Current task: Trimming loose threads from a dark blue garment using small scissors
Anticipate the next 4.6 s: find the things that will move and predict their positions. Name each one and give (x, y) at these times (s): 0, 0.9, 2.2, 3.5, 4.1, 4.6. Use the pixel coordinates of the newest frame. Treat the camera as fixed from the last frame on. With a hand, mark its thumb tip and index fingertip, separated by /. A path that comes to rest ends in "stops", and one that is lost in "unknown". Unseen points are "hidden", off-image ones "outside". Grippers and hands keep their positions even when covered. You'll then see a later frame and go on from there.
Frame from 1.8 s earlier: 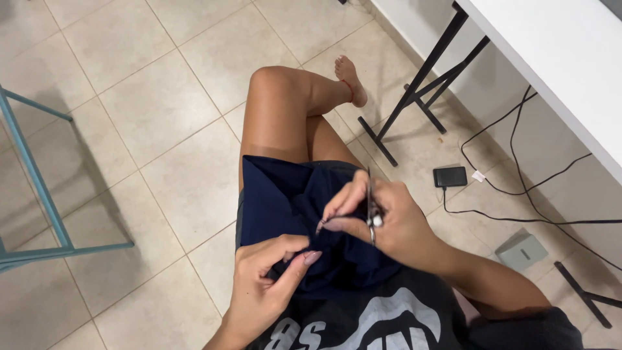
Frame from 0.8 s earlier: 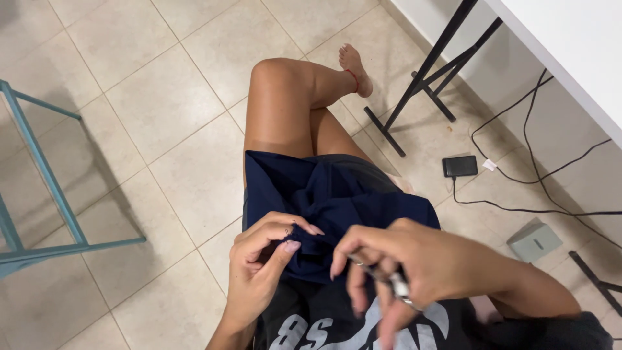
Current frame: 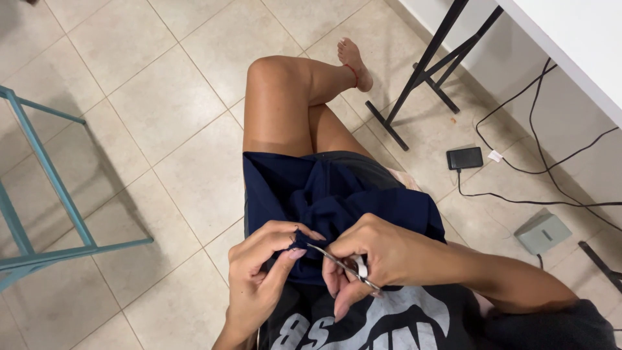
dark blue garment: (328, 209) (330, 208) (329, 209) (328, 209) (310, 219) (319, 223)
small metal scissors: (348, 269) (346, 269) (344, 265) (337, 254) (357, 231) (359, 220)
right hand: (335, 321)/(341, 293) (334, 321)/(336, 299) (329, 315)/(336, 295) (314, 293)/(329, 286) (322, 261)/(319, 236) (317, 233)/(326, 228)

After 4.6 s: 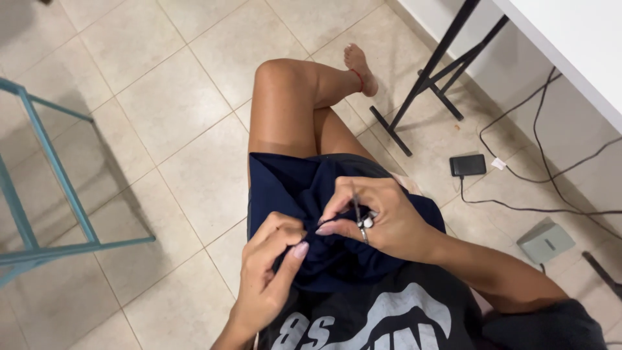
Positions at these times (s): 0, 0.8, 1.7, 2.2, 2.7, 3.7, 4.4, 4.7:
dark blue garment: (321, 219) (326, 231) (308, 244) (313, 254) (328, 248) (314, 226) stops
small metal scissors: (360, 216) (352, 234) (348, 207) (326, 210) (290, 201) (342, 277) (344, 276) (347, 281)
left hand: (302, 244)/(306, 247) (315, 258)/(304, 262) (307, 242)/(291, 256) (310, 275)/(267, 291) (307, 273)/(310, 259) (294, 271)/(273, 292) (303, 276)/(281, 290) (305, 276)/(286, 288)
right hand: (318, 229)/(327, 224) (313, 271)/(317, 230) (293, 221)/(314, 208) (285, 252)/(296, 225) (261, 218)/(258, 209) (336, 320)/(345, 274) (329, 306)/(348, 276) (336, 319)/(351, 290)

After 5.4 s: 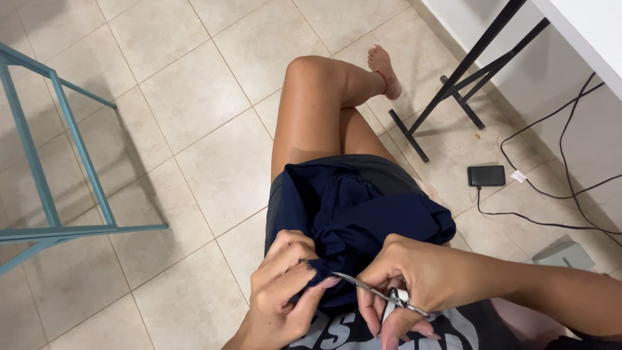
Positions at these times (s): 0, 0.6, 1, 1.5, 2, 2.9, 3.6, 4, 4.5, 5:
dark blue garment: (350, 224) (351, 222) (349, 221) (343, 246) (326, 233) (337, 222) (330, 226) (332, 223) (313, 236) (384, 242)
small metal scissors: (383, 295) (374, 292) (375, 290) (334, 230) (367, 240) (370, 278) (370, 277) (374, 276) (356, 247) (463, 182)
left hand: (335, 273)/(330, 279) (333, 272)/(325, 278) (329, 271)/(317, 275) (322, 274)/(310, 270) (314, 261)/(310, 266) (315, 269)/(316, 264) (315, 279)/(319, 278) (323, 271)/(318, 273) (370, 276)/(345, 267) (365, 248)/(353, 229)
right hand: outside/(381, 331) (358, 346)/(373, 322) (356, 333)/(371, 318) (310, 270)/(322, 246) (322, 248)/(326, 241) (358, 326)/(349, 268) (362, 310)/(349, 270) (368, 306)/(375, 273) (335, 232)/(328, 231) (434, 213)/(418, 194)

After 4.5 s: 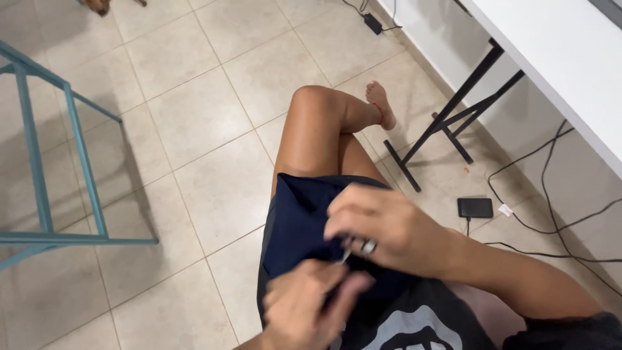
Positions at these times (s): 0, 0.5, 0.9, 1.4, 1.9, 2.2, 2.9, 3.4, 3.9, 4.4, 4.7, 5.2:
dark blue garment: (316, 238) (380, 244) (375, 242) (352, 186) (329, 192) (322, 193) (322, 198) (328, 200) stops
small metal scissors: (355, 249) (448, 189) (453, 201) (400, 177) (376, 204) (378, 203) (373, 203) (416, 208) (386, 285) (385, 287) (382, 287) (388, 272)
left hand: (366, 279)/(344, 269) (362, 253)/(352, 235) (310, 207)/(315, 205) (352, 188)/(352, 178) (340, 211)/(342, 200) (334, 214)/(337, 216) (337, 238)/(341, 238) (334, 244)/(332, 254) (336, 250)/(337, 258) (339, 256)/(343, 262) (336, 256)/(343, 261) (336, 252)/(337, 249)
right hand: (337, 234)/(330, 234) (424, 212)/(411, 200) (426, 216)/(411, 209) (367, 174)/(373, 167) (344, 209)/(344, 194) (343, 212)/(347, 205) (339, 221)/(346, 211) (387, 258)/(375, 188) (383, 330)/(362, 294) (377, 339)/(368, 297) (369, 333)/(363, 297) (361, 309)/(373, 286)

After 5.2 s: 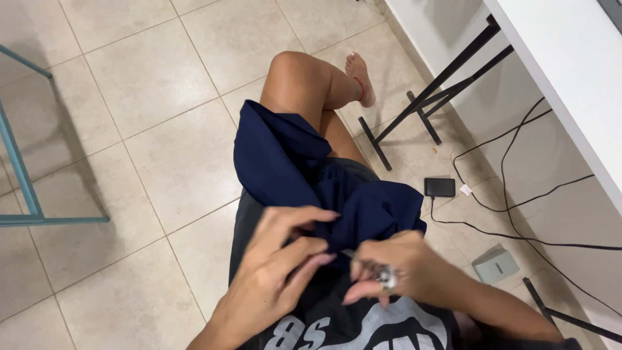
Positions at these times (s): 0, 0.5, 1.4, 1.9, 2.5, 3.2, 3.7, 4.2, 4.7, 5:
dark blue garment: (321, 190) (318, 192) (337, 204) (337, 210) (400, 224) (292, 180) (287, 200) (290, 198) (287, 206) (289, 205)
small metal scissors: (377, 269) (384, 249) (441, 217) (432, 226) (567, 118) (375, 265) (376, 248) (381, 252) (390, 258) (394, 242)
left hand: (327, 254)/(326, 249) (342, 244)/(329, 252) (336, 224)/(327, 233) (340, 242)/(322, 261) (283, 325)/(265, 295) (333, 223)/(324, 195) (318, 255)/(312, 243) (319, 237)/(316, 240) (312, 242)/(313, 236) (321, 262)/(317, 270)
right hand: (348, 308)/(361, 284) (344, 248)/(347, 234) (402, 208)/(424, 201) (389, 232)/(393, 226) (557, 59)/(540, 56) (318, 269)/(347, 229) (342, 229)/(353, 233) (366, 220)/(356, 240) (344, 243)/(353, 244) (343, 232)/(361, 231)

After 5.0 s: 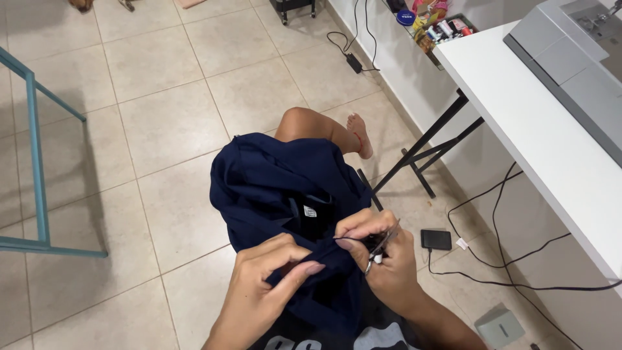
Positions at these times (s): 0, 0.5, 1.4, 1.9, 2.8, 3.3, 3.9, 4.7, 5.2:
small metal scissors: (381, 248) (364, 258) (365, 285) (362, 297) (368, 316) (367, 323) (387, 295) (399, 286) (396, 259)
left hand: (320, 263)/(316, 271) (313, 251)/(304, 250) (307, 263)/(303, 261) (292, 249)/(311, 243) (310, 274)/(315, 286) (316, 280)/(316, 296) (326, 284)/(324, 298) (336, 277)/(335, 274) (326, 261)/(325, 256)
right hand: (340, 239)/(354, 238) (320, 256)/(340, 248) (338, 254)/(343, 256) (333, 265)/(334, 264) outside outside (345, 278)/(348, 273) (359, 264)/(362, 265) (354, 255)/(368, 251)

